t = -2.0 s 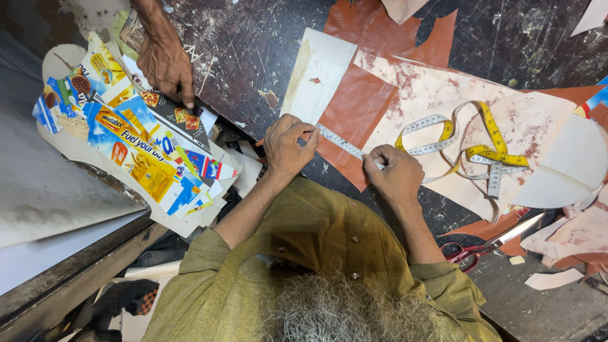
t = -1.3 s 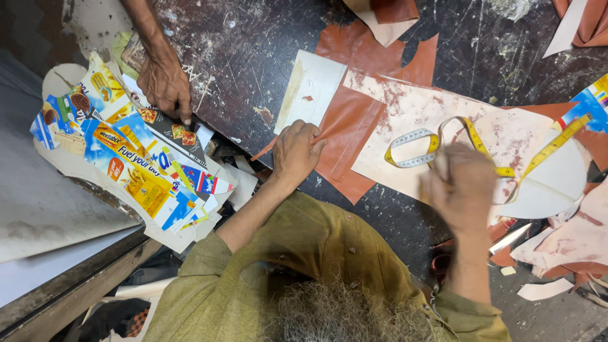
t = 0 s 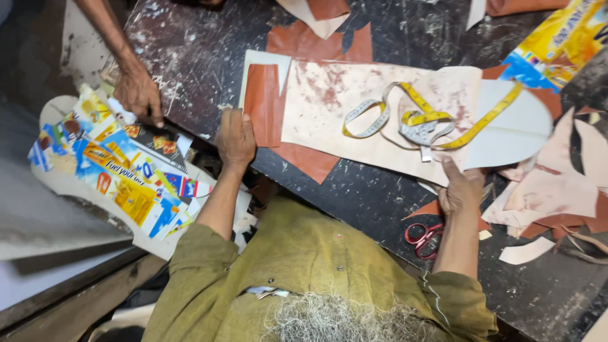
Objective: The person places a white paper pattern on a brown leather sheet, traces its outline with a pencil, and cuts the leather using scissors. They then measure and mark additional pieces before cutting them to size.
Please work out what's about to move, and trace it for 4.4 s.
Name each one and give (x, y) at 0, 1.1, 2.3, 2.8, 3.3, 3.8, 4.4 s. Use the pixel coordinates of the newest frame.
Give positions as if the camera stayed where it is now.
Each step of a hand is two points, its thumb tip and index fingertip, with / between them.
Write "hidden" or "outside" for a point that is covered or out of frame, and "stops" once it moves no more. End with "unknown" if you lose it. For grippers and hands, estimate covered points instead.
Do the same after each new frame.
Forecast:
irregular brown leather sheet: (309, 48) (309, 48) (317, 101) (294, 90) (291, 88) (284, 82) (284, 82)
small cream rectangular pattern piece: (262, 105) (248, 98) (401, 97) (384, 116) (397, 125) stops
large stained pale leather piece: (380, 114) (559, 150) stops
long white card pattern: (503, 123) (590, 261) stops
left hand: (249, 110)/(245, 109) (247, 110)/(233, 98) (277, 122)/(263, 116) (244, 91)/(230, 91) (244, 97)/(224, 80) (317, 114)/(319, 103) (366, 132)/(384, 111)
right hand: (443, 154)/(450, 141) (502, 238)/(491, 239) (388, 132)/(394, 118) (382, 137)/(392, 120) (400, 147)/(409, 135) (395, 152)/(407, 139) (395, 152)/(409, 141)

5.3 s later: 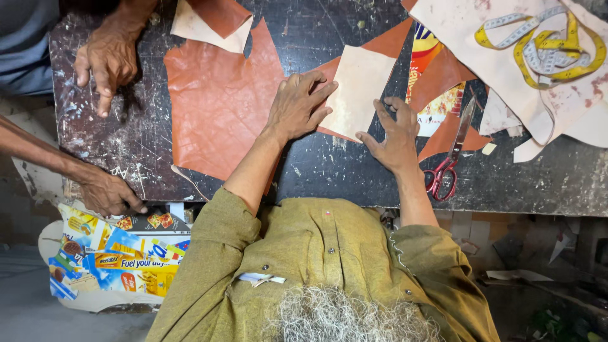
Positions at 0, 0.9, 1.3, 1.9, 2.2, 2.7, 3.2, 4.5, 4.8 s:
small cream rectangular pattern piece: (357, 92) (356, 93) (356, 93) (353, 83) (351, 83) (352, 86) (302, 102) (333, 123) (308, 128)
red-handled scissors: (452, 157) (452, 157) (452, 157) (452, 153) (453, 157) (466, 167) (452, 168) hidden (458, 159)
left hand: (330, 111)/(336, 84) (329, 111)/(335, 83) (338, 105)/(342, 78) (372, 105)/(378, 75) (370, 107)/(376, 76) (371, 112)/(376, 80) (327, 133)/(318, 100) (320, 145)/(323, 100) (269, 122)/(252, 105)
right hand: (358, 137)/(376, 104) (353, 139)/(372, 103) (352, 139)/(371, 104) (434, 175)/(453, 172) (423, 186)/(440, 193) (458, 195)/(456, 204) (436, 152)/(443, 150) (343, 108)/(347, 95) (347, 128)/(359, 102)

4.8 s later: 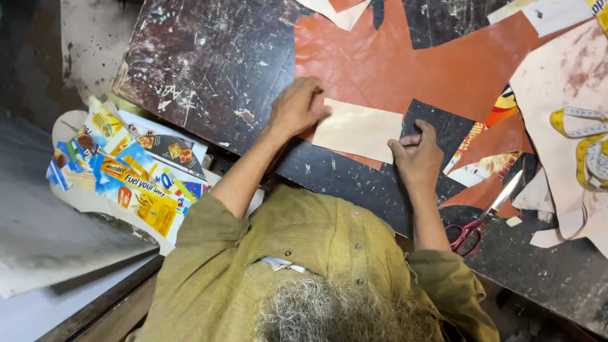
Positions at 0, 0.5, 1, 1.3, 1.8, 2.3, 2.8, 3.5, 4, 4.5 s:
small cream rectangular pattern piece: (358, 130) (344, 127) (337, 128) stops
red-handled scissors: (485, 219) (485, 219) (485, 219) (485, 219) (485, 219) (485, 219) (486, 215) (483, 238) (430, 165) (424, 147)
left hand: (327, 109)/(319, 86) (309, 106)/(297, 98) (330, 145)/(334, 122) (342, 155)/(352, 124) (344, 160)/(355, 130) (349, 161)/(359, 132) (346, 159)/(357, 131) (342, 159)/(352, 131) (346, 161)/(355, 133) (349, 162)/(357, 134)
right hand: (392, 146)/(414, 128) (366, 164)/(368, 152) (363, 168)/(365, 154) (359, 169)/(364, 152) (361, 170)/(366, 153) (361, 169)/(366, 153) (459, 222)/(472, 229) (461, 272)/(458, 264) (454, 169)/(441, 189) (430, 169)/(450, 168)

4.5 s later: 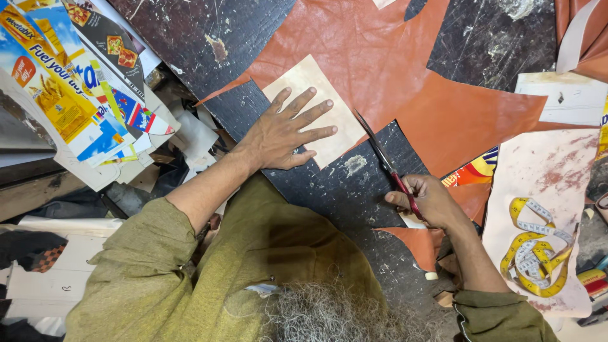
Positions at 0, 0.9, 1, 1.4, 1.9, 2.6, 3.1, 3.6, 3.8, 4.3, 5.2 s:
irregular brown leather sheet: (385, 66) (385, 66) (385, 66) (385, 66) (385, 66) (385, 66) (385, 66) (379, 62) (374, 55) (373, 60) (376, 72)
red-handled scissors: (392, 173) (384, 159) (384, 157) (373, 141) (365, 130) (357, 114) (350, 213) (272, 192) (258, 165) (246, 125) (252, 112)
left hand: (314, 154)/(335, 130) (314, 155)/(337, 128) (314, 155)/(336, 128) (315, 154)/(338, 125) (315, 154)/(338, 124) (317, 154)/(339, 123) (318, 153)/(341, 122) (245, 67)/(267, 62) (245, 84)/(267, 68) (260, 92)/(267, 86) (261, 90)/(269, 85)
right hand: (387, 196)/(405, 203) (376, 180)/(400, 188) (376, 180)/(401, 189) (365, 166)/(387, 171) (355, 152)/(366, 157) (347, 141)/(372, 149) (341, 231)/(341, 236) (280, 208)/(264, 219) (263, 182)/(241, 191) (240, 138)/(220, 146) (247, 117)/(228, 132)

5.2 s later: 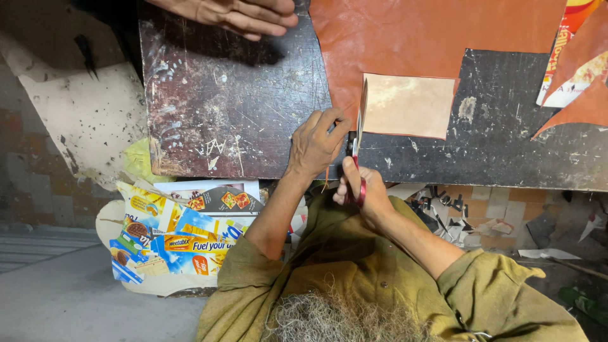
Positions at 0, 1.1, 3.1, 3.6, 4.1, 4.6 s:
irregular brown leather sheet: (418, 33) (427, 25) (396, 22) stops
red-handled scissors: (356, 152) (358, 141) (567, 156) outside outside outside
left hand: (342, 132)/(346, 123) (341, 127)/(344, 121) outside (424, 157)/(413, 169) (425, 160)/(417, 164) (387, 108)/(397, 85)
right hand: (348, 159)/(344, 181) (350, 141)/(347, 164) (530, 168)/(524, 172) unknown

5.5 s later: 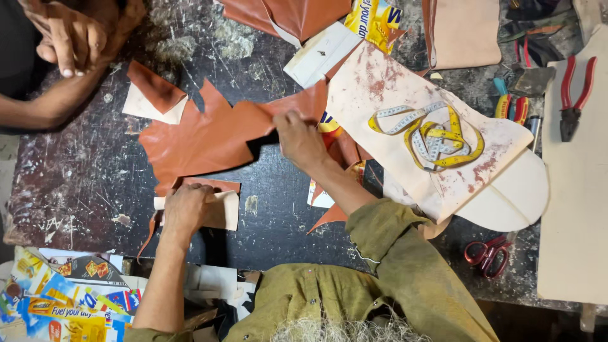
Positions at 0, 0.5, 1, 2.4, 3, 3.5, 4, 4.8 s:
yellow and white measuring tape: (432, 136) (432, 136) (432, 136) (391, 145) (425, 123) stops
irregular brown leather sheet: (219, 133) hidden hidden (573, 208) (573, 208) hidden hidden hidden
small cream rectangular pattern piece: (204, 209) (228, 206) (203, 205) (198, 209) (204, 206) (212, 190) (211, 186) (206, 181)
large stained pale leather piece: (418, 128) (418, 128) (418, 128) (406, 117) (578, 80) (431, 146) (357, 175) (356, 176)
small brown leather rectangle: (217, 186) (180, 194) (232, 201) (225, 205) (234, 201) (235, 163) (205, 149) (200, 146)
left hand: (212, 201)/(213, 190) (229, 197)/(221, 182) (196, 197)/(206, 173) (194, 203)/(200, 181) (203, 198)/(207, 177) (211, 191)/(204, 174) (202, 186)/(191, 175) (268, 185)/(263, 178)

